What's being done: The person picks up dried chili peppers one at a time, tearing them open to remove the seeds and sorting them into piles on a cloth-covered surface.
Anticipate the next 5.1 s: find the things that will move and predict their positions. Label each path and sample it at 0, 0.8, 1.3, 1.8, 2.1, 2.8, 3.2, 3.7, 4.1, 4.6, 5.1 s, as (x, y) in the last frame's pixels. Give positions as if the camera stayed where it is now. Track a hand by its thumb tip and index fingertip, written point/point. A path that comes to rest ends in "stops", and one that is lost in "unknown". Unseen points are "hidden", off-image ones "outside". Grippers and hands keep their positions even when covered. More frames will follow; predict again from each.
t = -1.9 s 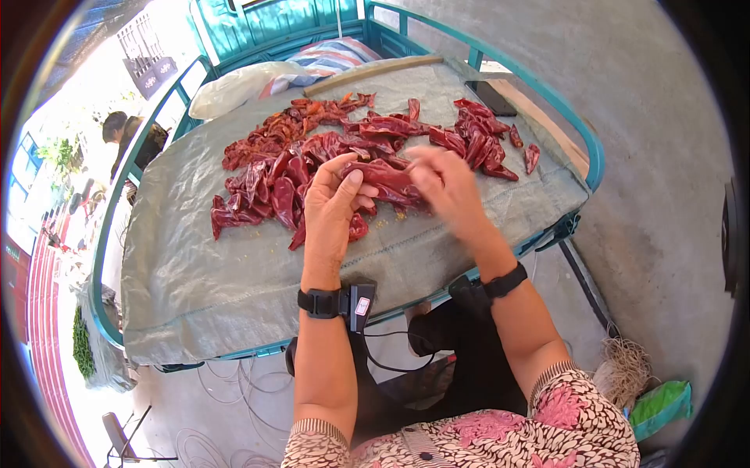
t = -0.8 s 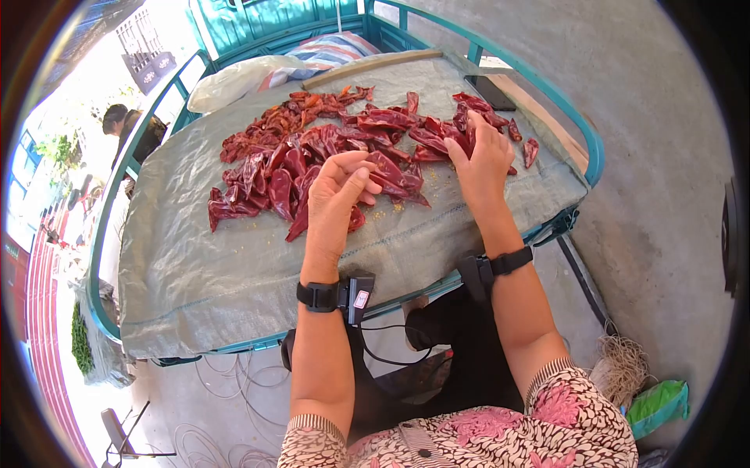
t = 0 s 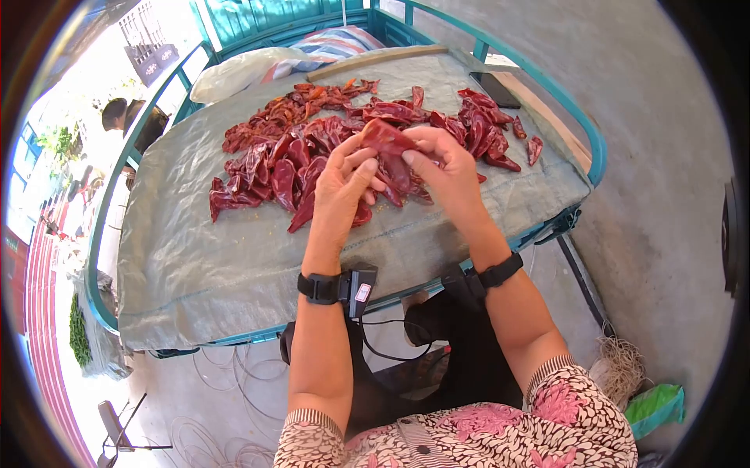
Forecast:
small bunch of dried red chilies: (394, 112) (394, 112) (394, 112) (382, 111) (369, 117) (365, 124) (372, 143) (369, 153) (408, 129) (423, 127) hidden
left hand: (372, 160)/(365, 141) (366, 160)/(366, 140) (350, 155)/(357, 141) (351, 158)/(358, 145) (344, 158)/(351, 147) (357, 164)/(337, 138) (355, 163)/(347, 144) (351, 160)/(339, 141) (340, 156)/(349, 146) (325, 162)/(351, 163) (322, 159)/(325, 142)
right hand: (406, 155)/(405, 135) (405, 160)/(407, 138) (412, 122)/(423, 92) (394, 127)/(396, 109) (390, 127)/(381, 114) (378, 133)/(378, 119) (381, 151)/(380, 138) (436, 128)/(443, 127) (430, 132)/(429, 121) (381, 184)/(373, 162) (386, 183)/(397, 174)

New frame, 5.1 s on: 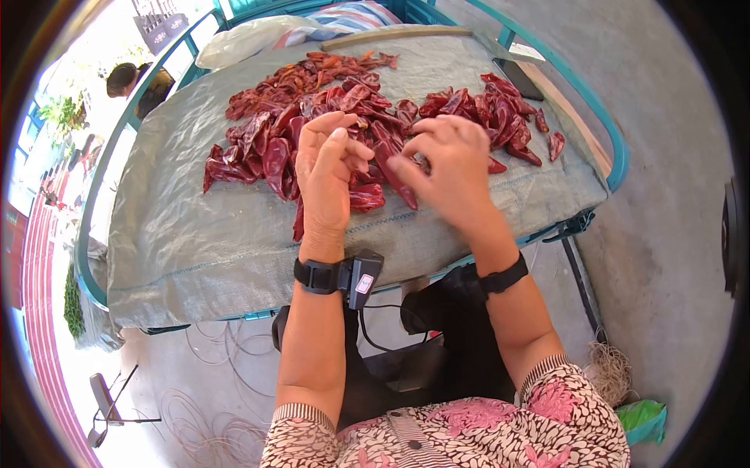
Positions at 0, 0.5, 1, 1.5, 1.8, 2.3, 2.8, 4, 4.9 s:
tapered dried red chili: (398, 179) (416, 119) hidden hidden hidden hidden hidden hidden hidden
flat dark red dried chili: hidden hidden (392, 154) (436, 102) (455, 104) hidden hidden hidden hidden
small wrinkled dried chili: hidden hidden hidden (439, 175) (435, 169) (420, 150) hidden hidden hidden
dark crimson dried chili: hidden hidden hidden hidden hidden (408, 169) (408, 169) (404, 136) hidden
left hand: (335, 130)/(340, 112) (364, 135)/(371, 125) (352, 133)/(357, 123) (363, 136)/(366, 119) (360, 134)/(365, 122) (399, 153)/(397, 139) (378, 141)/(383, 134) (356, 136)/(359, 123) (347, 131)/(347, 118)
right hand: (403, 163)/(416, 154) (427, 130)/(433, 114) (413, 153)/(412, 137) (453, 121)/(459, 104) (437, 172)/(441, 156) (434, 156)/(429, 141) (439, 167)/(433, 151) (416, 147)/(414, 131) (400, 135)/(410, 95)

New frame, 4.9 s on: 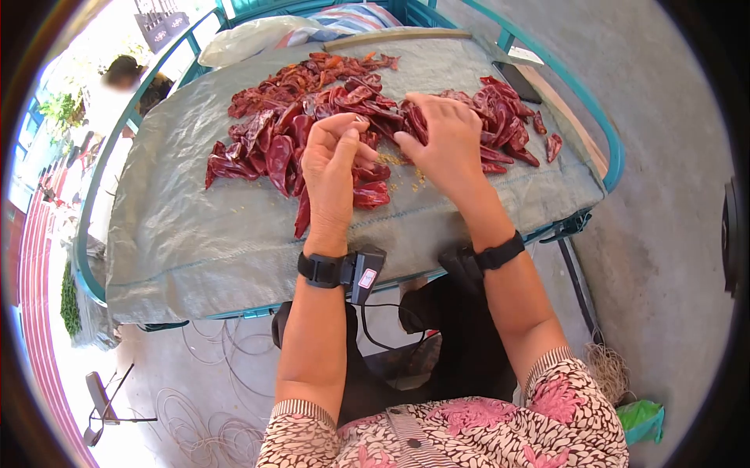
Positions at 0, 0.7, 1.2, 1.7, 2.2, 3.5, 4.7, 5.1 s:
long blunt red dried chili: hidden (380, 103) (399, 84) (398, 119) (431, 97) (449, 107) hidden hidden
glossy pointed dried chili: hidden hidden hidden (358, 132) (349, 128) (401, 145) (399, 129) (435, 104)
long slender dried chili: hidden hidden (432, 158) (433, 196) (443, 190) (452, 192) hidden hidden
left hand: (351, 129)/(351, 116) (354, 133)/(359, 123) (362, 135)/(350, 110) (361, 126)/(360, 117) (350, 125)/(351, 127) (399, 163)/(391, 130) (380, 140)/(369, 118) (355, 129)/(357, 116)
right hand: (402, 134)/(412, 96) (397, 117)/(385, 91) (406, 103)/(404, 74) (394, 138)/(383, 116) (430, 114)/(420, 110) (443, 114)/(436, 112) (418, 128)/(416, 113) (439, 115)/(456, 90)

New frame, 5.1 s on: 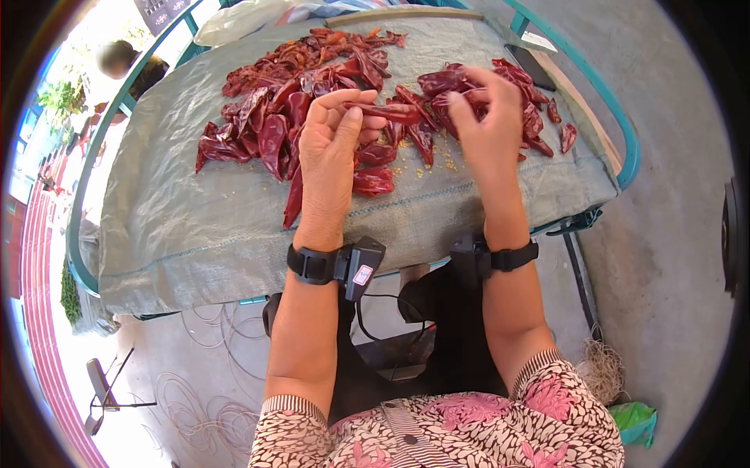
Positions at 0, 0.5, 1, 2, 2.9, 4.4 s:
curved red dried chili: hidden hidden hidden (350, 158) (429, 106) hidden
left hand: (355, 107)/(357, 92) (346, 104)/(346, 88) (330, 113)/(331, 98) (310, 117)/(306, 103) (332, 121)/(334, 112) (334, 152)/(327, 126)
right hand: (450, 95)/(469, 68) (440, 84)/(456, 62) (396, 135)/(397, 107) (385, 140)/(384, 119) (422, 127)/(428, 91) (423, 111)/(426, 96)

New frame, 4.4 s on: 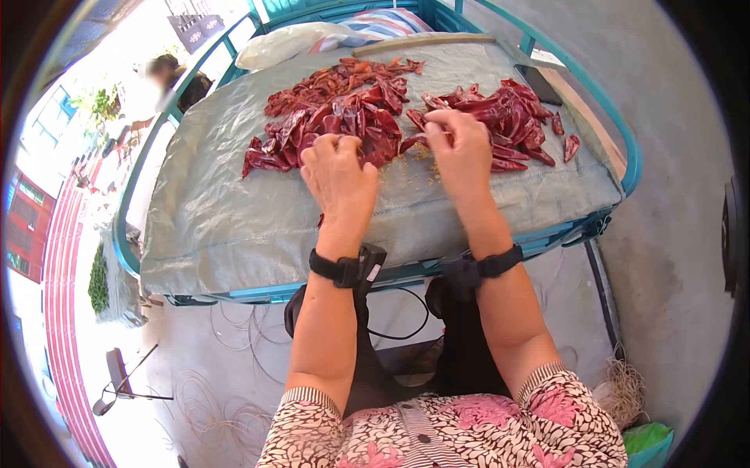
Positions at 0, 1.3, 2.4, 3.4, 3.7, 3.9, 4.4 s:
short wide red dried chili: hidden (379, 142) (459, 127) hidden hidden hidden hidden
left hand: (359, 164)/(353, 143) (370, 150)/(363, 134) (397, 172)/(396, 155) (350, 161)/(340, 138) (346, 170)/(329, 147) (342, 159)/(322, 143) (343, 146)/(307, 126)
right hand: (429, 129)/(431, 116) (386, 149)/(389, 125) (452, 127)/(469, 103) (439, 120)/(442, 96) (385, 141)/(385, 114) (380, 143)/(381, 121) (410, 114)/(412, 104)

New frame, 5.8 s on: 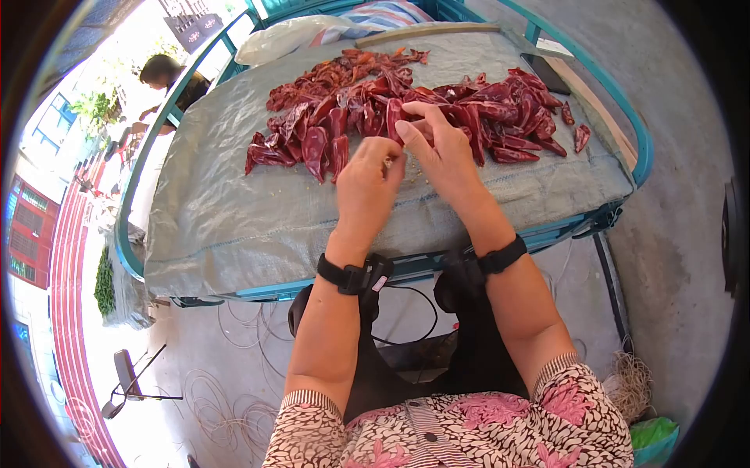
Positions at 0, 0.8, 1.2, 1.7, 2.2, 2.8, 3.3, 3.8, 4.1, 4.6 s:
narrow bright red dried chili: (395, 119) (471, 78) (470, 71) (457, 68) stops
slim dark red dried chili: hidden hidden (377, 123) (392, 140) hidden hidden hidden hidden hidden hidden
large glossy red dried chili: hidden hidden hidden hidden hidden hidden (378, 99) (355, 141) (373, 116) (396, 118)
left hand: (400, 158)/(393, 154) (386, 158)/(378, 146) (363, 151)/(363, 137) (364, 143)/(368, 133) (359, 152)/(360, 140) (357, 160)/(355, 151) (362, 163)/(361, 153) (355, 158)/(334, 141) (351, 153)/(330, 134) (360, 149)/(358, 140)
right hand: (402, 131)/(408, 109) (471, 94)/(485, 77) (485, 77)/(492, 60) (403, 151)/(383, 126) (456, 74)/(460, 52) (384, 118)/(369, 66) (388, 112)/(367, 96) (360, 148)/(333, 122) (357, 129)/(360, 106) (397, 106)/(393, 103)

